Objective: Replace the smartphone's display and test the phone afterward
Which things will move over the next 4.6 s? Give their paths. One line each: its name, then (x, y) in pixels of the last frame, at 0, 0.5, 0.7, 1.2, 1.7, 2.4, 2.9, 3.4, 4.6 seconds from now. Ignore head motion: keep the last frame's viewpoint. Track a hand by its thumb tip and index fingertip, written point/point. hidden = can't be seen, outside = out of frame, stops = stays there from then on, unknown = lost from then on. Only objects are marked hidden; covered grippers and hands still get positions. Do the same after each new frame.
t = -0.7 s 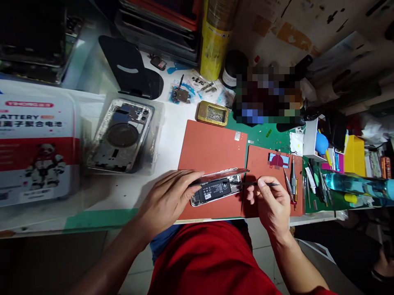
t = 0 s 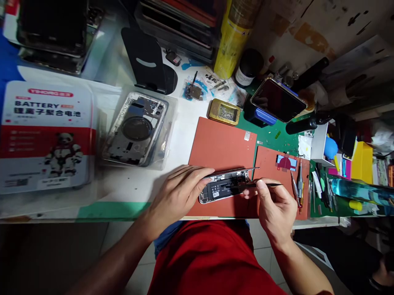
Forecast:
smartphone with loose display: (225, 185) (224, 185) (224, 185) (224, 184) (224, 184) (224, 184) (224, 184) (222, 184) (215, 185)
thin black pry tool: (256, 185) (249, 181) (249, 181) (250, 183) (246, 177) (246, 176) (246, 175) (239, 193) (231, 185)
right hand: (258, 185)/(257, 185) (252, 177)/(250, 177) (251, 178)/(249, 178) (249, 181)/(248, 180) (251, 173)/(248, 174) (251, 172)/(248, 174) (251, 172)/(248, 173) (235, 196)/(226, 190) (225, 182)/(219, 182)

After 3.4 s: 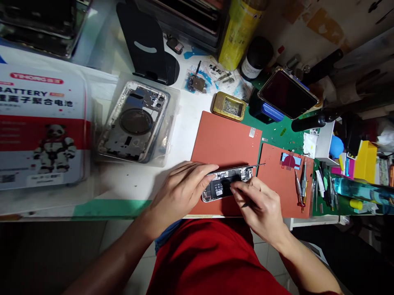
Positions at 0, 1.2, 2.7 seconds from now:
thin black pry tool: (244, 193) (235, 184) (238, 186)
right hand: (240, 195)/(231, 188) (228, 180)/(223, 181) (229, 180)/(222, 180)

